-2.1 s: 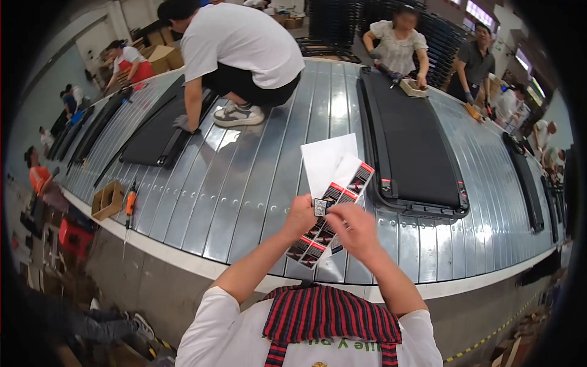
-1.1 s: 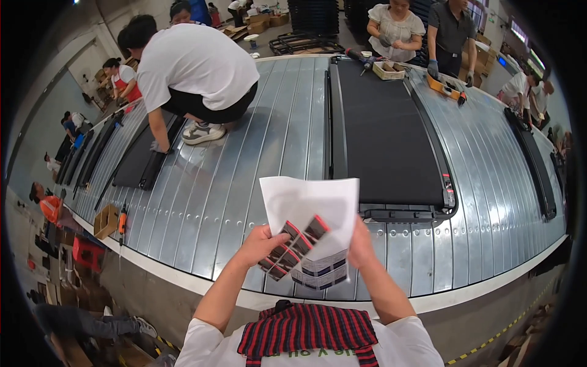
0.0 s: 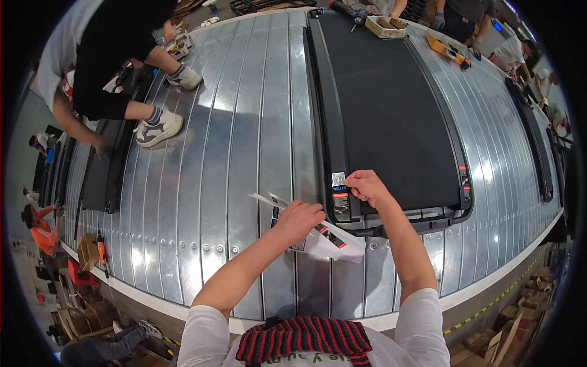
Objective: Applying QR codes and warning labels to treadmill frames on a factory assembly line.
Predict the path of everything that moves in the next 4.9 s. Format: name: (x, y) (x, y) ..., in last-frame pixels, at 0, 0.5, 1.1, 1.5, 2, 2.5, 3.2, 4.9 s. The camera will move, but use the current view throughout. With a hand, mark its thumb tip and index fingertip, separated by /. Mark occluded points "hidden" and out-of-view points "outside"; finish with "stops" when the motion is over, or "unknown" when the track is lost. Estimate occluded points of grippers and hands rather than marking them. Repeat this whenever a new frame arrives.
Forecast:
bunch of white label sheets: (316, 237) (319, 236) (320, 236) (322, 234) (324, 234) (322, 234) (320, 237) (125, 279)
red and black warning label: (336, 240) (336, 240) (337, 239) (336, 238) (336, 238) (335, 238) (332, 242) (108, 252)
left hand: (314, 221)/(316, 220) (317, 218)/(319, 217) (311, 219)/(318, 216) (312, 216)/(318, 213) (314, 215)/(318, 212) (314, 213)/(318, 211) (317, 212)/(318, 211) (121, 289)/(130, 284)
right hand: (346, 181)/(347, 184) (344, 180)/(346, 185) (347, 182)/(348, 185) (347, 181)/(348, 185) (347, 181)/(348, 184) (349, 182)/(350, 185) (348, 183)/(349, 186) (142, 280)/(141, 268)

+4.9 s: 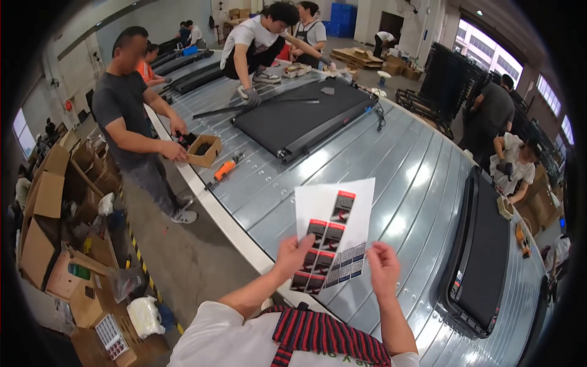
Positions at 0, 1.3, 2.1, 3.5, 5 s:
bunch of white label sheets: (330, 234) (305, 214) (343, 239) (354, 221) (353, 274)
red and black warning label: (343, 206) (317, 200) (353, 223) (392, 226) (420, 216)
left hand: (312, 236)/(316, 239) (306, 197)/(313, 200) (343, 223)/(347, 226) (341, 209)/(343, 210) (347, 258)/(347, 254)
right hand: (368, 252)/(372, 244) (328, 195)/(325, 201) (349, 238)/(359, 229) (395, 227)/(390, 227) (397, 257)/(413, 225)

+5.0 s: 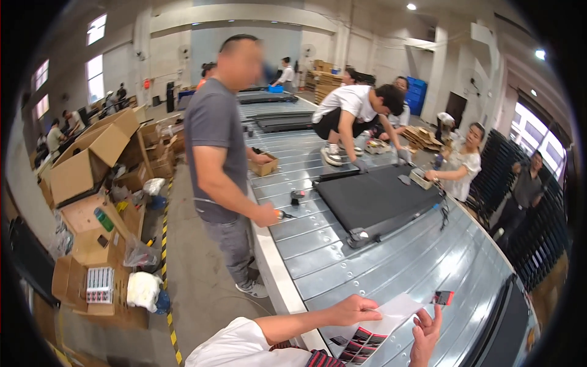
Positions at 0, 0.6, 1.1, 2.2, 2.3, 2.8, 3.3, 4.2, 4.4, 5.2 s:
bunch of white label sheets: (376, 332) (388, 333) (393, 323) (390, 350) (384, 354) outside outside outside outside outside
red and black warning label: (443, 297) (436, 306) (440, 305) (403, 326) (407, 332) (377, 359) hidden hidden hidden outside
left hand: (377, 317)/(377, 315) (376, 320)/(373, 317) (388, 305)/(388, 302) (389, 355)/(391, 347) (379, 359)/(382, 351) (333, 364)/(342, 361) outside outside outside outside
right hand: (415, 326)/(435, 304) (420, 334)/(433, 317) (423, 330)/(437, 316) (395, 356)/(408, 336) (398, 359)/(409, 342) outside/(379, 360) outside outside outside outside

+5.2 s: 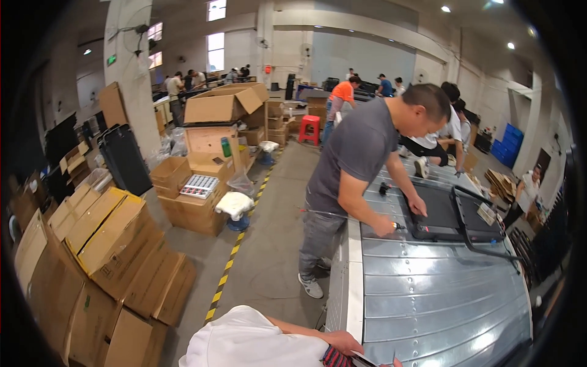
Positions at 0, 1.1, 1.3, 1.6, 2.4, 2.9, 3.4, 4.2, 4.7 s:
bunch of white label sheets: (363, 359) (359, 358) (359, 359) (373, 363) outside outside outside outside outside
red and black warning label: (394, 356) (395, 348) (394, 350) (398, 349) (395, 355) (393, 356) (394, 353) (316, 359) outside
left hand: (353, 356)/(363, 356) (345, 356)/(354, 354) (345, 356)/(353, 355) (350, 358)/(356, 357) (352, 361)/(357, 360) (351, 361)/(351, 360) (348, 363)/(354, 361) outside outside
right hand: outside/(394, 363) outside/(396, 357) outside/(393, 358) outside/(400, 358) outside/(396, 362) outside/(392, 364) outside/(395, 360) outside/(317, 366) outside

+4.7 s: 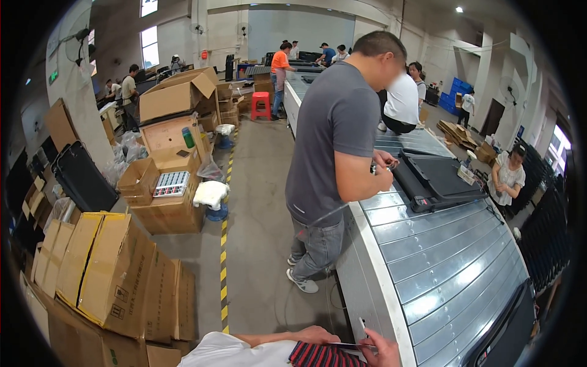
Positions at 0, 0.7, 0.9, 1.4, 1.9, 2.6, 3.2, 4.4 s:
bunch of white label sheets: (345, 345) outside outside outside outside outside outside outside
red and black warning label: (363, 324) hidden hidden hidden hidden hidden outside (424, 356)
left hand: (331, 348)/(339, 346) outside outside outside outside outside outside outside
right hand: (364, 349)/(364, 334) outside/(425, 362) outside outside outside outside outside outside/(426, 362)

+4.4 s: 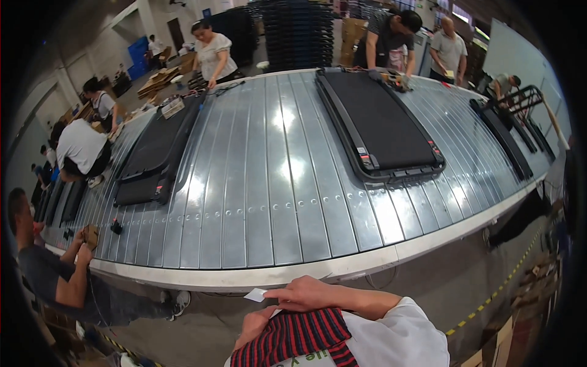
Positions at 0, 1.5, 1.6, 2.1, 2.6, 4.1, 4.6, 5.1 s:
bunch of white label sheets: (277, 311) (241, 289) (224, 295) (178, 316) (177, 308) (150, 217) (156, 212) (156, 212)
red and black warning label: (256, 295) (217, 264) (201, 275) (152, 302) (141, 285) (171, 189) stops
left hand: (275, 319)/(279, 306) (241, 302)/(243, 295) (229, 307)/(230, 301) (187, 326)/(190, 321) (174, 317)/(177, 313) (143, 214)/(144, 213) (153, 205)/(154, 203) (153, 206)/(154, 204)
right hand: (281, 307)/(265, 294) (239, 280)/(224, 262) (223, 289)/(207, 274) (167, 313)/(155, 301) (148, 290)/(144, 284) (172, 191)/(174, 192) (171, 186)/(173, 186) (172, 185)/(173, 186)

